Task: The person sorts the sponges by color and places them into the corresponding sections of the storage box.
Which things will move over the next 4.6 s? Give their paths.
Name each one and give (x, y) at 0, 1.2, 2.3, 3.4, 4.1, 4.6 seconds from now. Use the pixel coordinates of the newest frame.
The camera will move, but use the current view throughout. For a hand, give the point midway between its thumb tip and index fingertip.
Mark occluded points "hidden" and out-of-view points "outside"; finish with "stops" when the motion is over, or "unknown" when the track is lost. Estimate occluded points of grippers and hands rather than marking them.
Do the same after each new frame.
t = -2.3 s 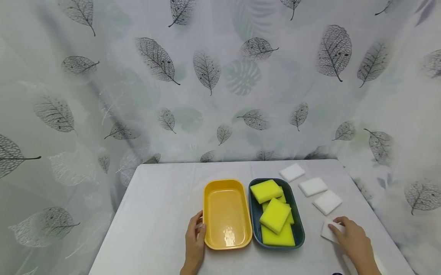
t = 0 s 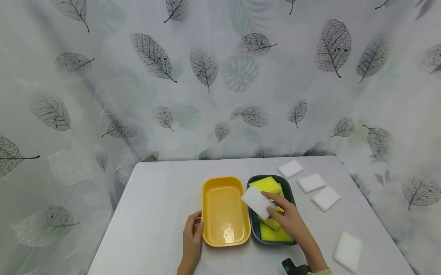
white sponge: (258, 202) (224, 234) stops
right hand: (265, 201) (230, 234) (232, 234) (256, 220) (310, 219) (332, 223)

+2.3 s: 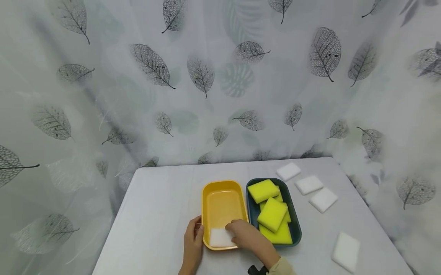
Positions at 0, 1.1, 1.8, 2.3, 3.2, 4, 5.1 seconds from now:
white sponge: (346, 252) (346, 252) (346, 252) (346, 252) hidden (343, 245) (337, 222)
right hand: (231, 236) (255, 222) (307, 220) (329, 223) (341, 240) (346, 246) (338, 224)

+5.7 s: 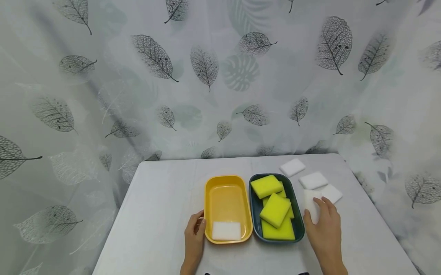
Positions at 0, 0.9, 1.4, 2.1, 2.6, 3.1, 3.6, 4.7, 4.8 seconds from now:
white sponge: (314, 206) (267, 199) (246, 198) (221, 206) (222, 207) (225, 211) stops
right hand: (314, 207) (268, 202) (248, 201) (223, 208) (223, 207) (225, 213) (226, 215) (231, 204) (233, 202)

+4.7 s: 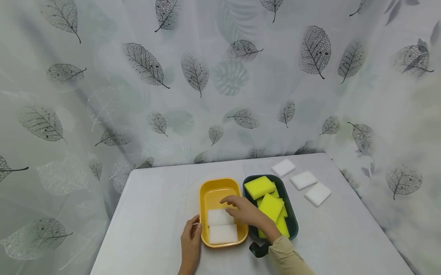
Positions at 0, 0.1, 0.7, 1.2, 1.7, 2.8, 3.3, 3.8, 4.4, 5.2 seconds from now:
right hand: (225, 206) (227, 204) (249, 177) (263, 162) (274, 158) (285, 166) (286, 167) (286, 164) (291, 161) (290, 156)

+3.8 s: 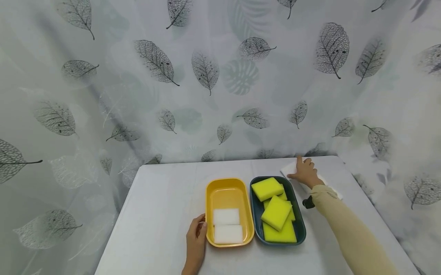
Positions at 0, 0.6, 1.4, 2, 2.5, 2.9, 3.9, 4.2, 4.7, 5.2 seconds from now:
white sponge: (292, 170) (293, 170) (291, 162) (274, 164) (262, 169) (253, 173) (235, 192) (231, 194) (225, 196) (224, 196)
right hand: (296, 166) (301, 163) (300, 159) (283, 163) (271, 168) (262, 173) (239, 192) (234, 194) (230, 195) (229, 194)

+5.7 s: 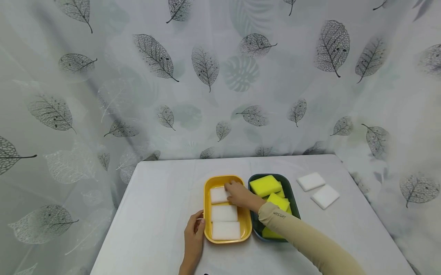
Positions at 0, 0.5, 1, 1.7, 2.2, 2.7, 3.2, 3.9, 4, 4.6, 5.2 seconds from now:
right hand: (228, 196) (228, 201) (228, 200) (236, 193) (256, 185) (284, 178) (305, 175) (317, 178) (319, 180) (327, 189) (333, 190)

